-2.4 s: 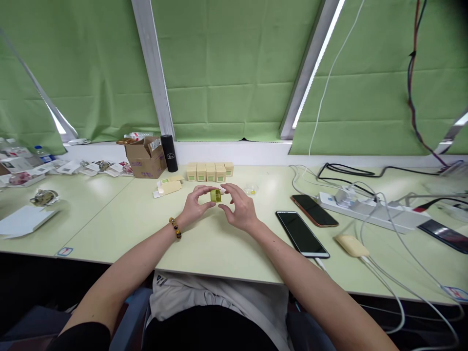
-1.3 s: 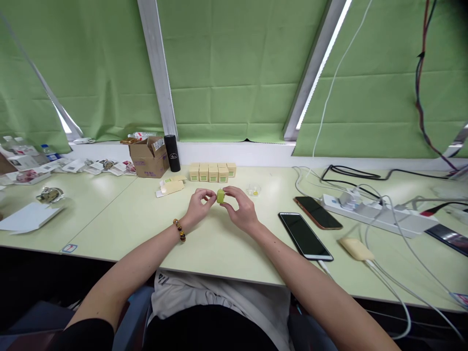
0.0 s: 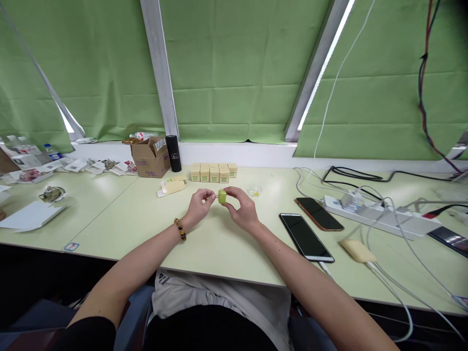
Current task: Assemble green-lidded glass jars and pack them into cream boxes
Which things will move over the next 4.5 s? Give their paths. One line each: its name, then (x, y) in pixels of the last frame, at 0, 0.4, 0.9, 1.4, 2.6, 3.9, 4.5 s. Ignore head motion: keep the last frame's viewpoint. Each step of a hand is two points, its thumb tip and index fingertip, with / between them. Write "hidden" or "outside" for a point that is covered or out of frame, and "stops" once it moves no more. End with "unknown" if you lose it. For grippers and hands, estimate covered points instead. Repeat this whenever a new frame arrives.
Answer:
left hand: (216, 195)/(215, 198) (214, 193)/(214, 196) (222, 205)/(221, 189) (219, 202)/(221, 190) (218, 202)/(220, 191) (220, 201)/(219, 189) (212, 193)/(213, 206)
right hand: (224, 201)/(224, 191) (226, 200)/(225, 189) (227, 202)/(223, 189) (226, 203)/(220, 197) (226, 204)/(218, 199) (226, 203)/(222, 190) (222, 205)/(220, 192)

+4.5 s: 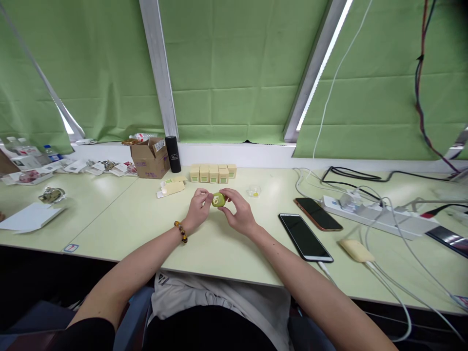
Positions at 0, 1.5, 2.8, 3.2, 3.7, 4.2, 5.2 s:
green jar lid: (219, 200) (206, 187) (214, 194) stops
white lid insert: hidden (224, 186) (225, 195) (223, 197) (223, 198) (222, 200) (219, 201)
left hand: (212, 194)/(213, 206) (209, 190)/(206, 182) (216, 195)/(214, 188) (220, 199)/(217, 190) (222, 203)/(217, 193) (223, 206)/(220, 190) (221, 201)/(225, 193)
right hand: (221, 205)/(219, 192) (222, 188)/(224, 184) (223, 196)/(223, 190) (221, 197)/(219, 193) (221, 198)/(219, 195) (221, 197)/(222, 195) (222, 204)/(216, 197)

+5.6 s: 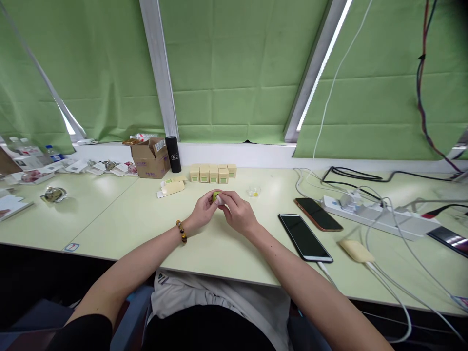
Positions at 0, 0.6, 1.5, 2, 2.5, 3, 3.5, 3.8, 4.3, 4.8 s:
green jar lid: (216, 196) (215, 197) (214, 197) (214, 197) (223, 199) (223, 200) (220, 198) (217, 192) (210, 187) (206, 186)
white lid insert: (218, 200) (218, 201) (216, 199) (216, 199) (217, 197) (218, 197) (219, 196) (220, 196) (215, 191) (210, 190)
small clear glass jar: (253, 191) (253, 191) (253, 191) (253, 191) (253, 191) (253, 191) (253, 191) (253, 190) (235, 195) (225, 203)
left hand: (222, 200)/(224, 193) (221, 200)/(220, 190) (224, 200)/(223, 196) (223, 198)/(223, 195) (214, 193)/(226, 199) (221, 204)/(224, 193) (223, 206)/(223, 188) (219, 197)/(219, 187) (209, 189)/(214, 189) (205, 188)/(208, 187)
right hand: (223, 203)/(217, 195) (224, 204)/(216, 195) (223, 204)/(215, 193) (222, 204)/(216, 191) (219, 205)/(222, 194) (222, 202)/(226, 188) (224, 198)/(227, 186) (249, 190)/(253, 183) (241, 201)/(237, 198) (226, 207)/(229, 194)

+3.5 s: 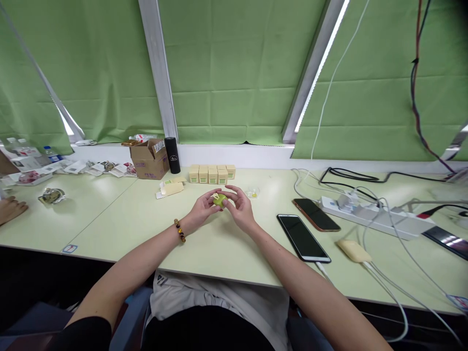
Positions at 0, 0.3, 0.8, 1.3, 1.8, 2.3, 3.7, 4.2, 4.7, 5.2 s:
green jar lid: (219, 199) (216, 193) (209, 188) (205, 187) (205, 187) (206, 187) (214, 194) (217, 195) stops
white lid insert: (218, 197) (219, 197) (214, 192) (209, 191) (209, 190) (211, 191) (218, 199) hidden hidden hidden
small clear glass jar: (252, 192) (251, 191) (234, 196) (224, 204) (232, 196) (226, 197) (220, 202) stops
left hand: (222, 206)/(222, 189) (218, 198)/(218, 188) (208, 190)/(214, 189) (205, 189)/(207, 188) (205, 190)/(205, 186) (207, 191)/(207, 185) (214, 199)/(216, 188) (216, 200)/(217, 186) (221, 201)/(214, 190) (217, 197)/(213, 192)
right hand: (223, 199)/(226, 187) (248, 191)/(252, 183) (240, 201)/(236, 199) (225, 208)/(229, 195) (243, 194)/(233, 185) (226, 201)/(230, 187) (215, 209)/(223, 193) (216, 208)/(223, 191) (216, 206)/(225, 189) (218, 202)/(222, 190)

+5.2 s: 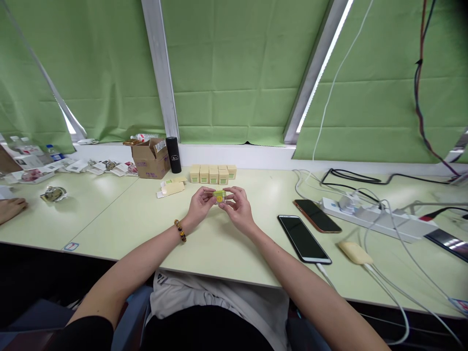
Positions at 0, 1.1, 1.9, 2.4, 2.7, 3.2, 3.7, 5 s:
green jar lid: (219, 194) (233, 188) (223, 200) (221, 205) (221, 209) stops
small clear glass jar: (220, 200) (234, 194) (224, 205) (221, 210) stops
cream box with open flaps: (173, 187) (173, 187) (176, 186) (197, 177) (218, 177) (228, 186) (224, 190) (224, 196)
left hand: (218, 197)/(214, 192) (209, 191)/(208, 190) (178, 186)/(172, 175) (193, 187)/(191, 175) (217, 190)/(211, 175) (223, 204)/(218, 186) (217, 197)/(214, 183) (216, 204)/(216, 194)
right hand: (219, 202)/(223, 190) (241, 188)/(235, 189) (220, 209)/(224, 197) (214, 217)/(222, 198) (215, 209)/(224, 194) (229, 194)/(227, 188) (230, 193)/(229, 186) (227, 206)/(229, 194)

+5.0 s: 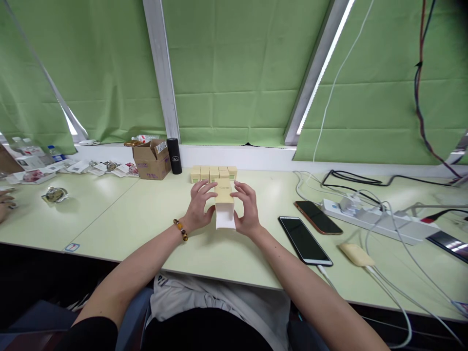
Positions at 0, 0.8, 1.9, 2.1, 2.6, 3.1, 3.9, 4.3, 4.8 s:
cream box with open flaps: (224, 197) (219, 189) (221, 193) (221, 194) (221, 194) (225, 194) (219, 189) stops
left hand: (216, 205)/(217, 196) (215, 195)/(210, 185) (220, 198)/(219, 189) (219, 198)/(219, 190) (219, 198)/(219, 190) (222, 208)/(221, 184) (216, 198)/(216, 188) (216, 197)/(215, 189) (219, 200)/(217, 188)
right hand: (228, 208)/(230, 195) (229, 200)/(227, 192) (227, 198)/(227, 188) (226, 198)/(226, 188) (226, 197)/(225, 188) (229, 194)/(229, 185) (226, 200)/(224, 189) stops

